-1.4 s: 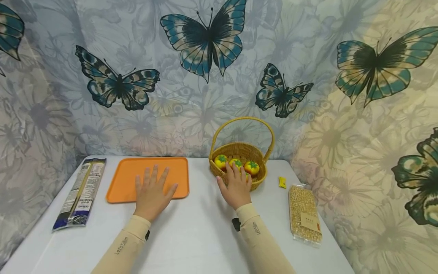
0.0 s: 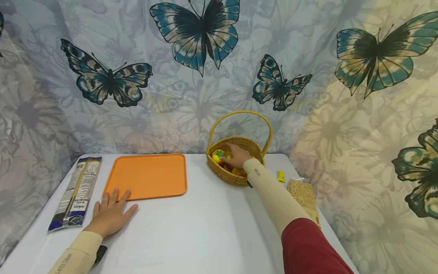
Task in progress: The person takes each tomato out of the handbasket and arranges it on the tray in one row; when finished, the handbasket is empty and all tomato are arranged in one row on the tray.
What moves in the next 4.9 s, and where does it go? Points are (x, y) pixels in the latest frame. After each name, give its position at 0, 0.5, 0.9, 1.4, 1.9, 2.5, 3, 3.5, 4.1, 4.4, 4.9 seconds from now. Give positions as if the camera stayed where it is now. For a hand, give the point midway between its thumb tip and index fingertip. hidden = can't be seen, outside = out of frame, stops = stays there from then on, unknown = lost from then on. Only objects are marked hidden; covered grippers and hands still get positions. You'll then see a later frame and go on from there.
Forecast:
yellow-red tomato: (218, 156) (218, 156) (217, 156) (227, 137) (176, 158) (176, 179) stops
right hand: (229, 151) (223, 155) (223, 154) (230, 136) (180, 156) (180, 177) (185, 170) (230, 136) (237, 150) (237, 154) (236, 156)

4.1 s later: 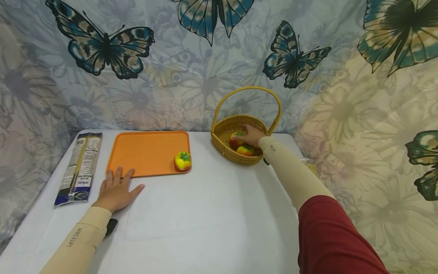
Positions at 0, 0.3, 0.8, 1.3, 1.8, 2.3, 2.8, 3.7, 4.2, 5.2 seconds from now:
yellow-red tomato: (236, 140) (237, 139) (237, 139) (230, 129) (169, 147) (162, 160) stops
yellow-red tomato: (245, 151) (245, 151) (245, 151) (245, 151) (245, 151) (245, 151) (245, 151) (244, 152) (244, 152) (182, 135)
right hand: (243, 131) (243, 135) (242, 137) (231, 127) (171, 145) (164, 159) (166, 156) (250, 148) (248, 155) (183, 133)

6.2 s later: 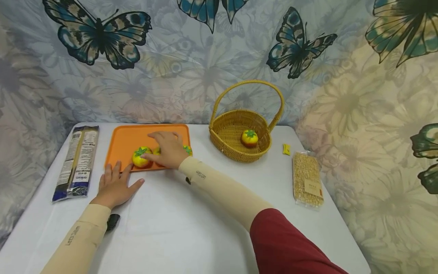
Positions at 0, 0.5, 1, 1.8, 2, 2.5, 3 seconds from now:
yellow-red tomato: (249, 138) (249, 138) (251, 135) (242, 126) (226, 120) (124, 140) (109, 157)
right hand: (152, 144) (246, 116) (250, 131) (243, 123) (225, 117) (130, 137) (114, 157)

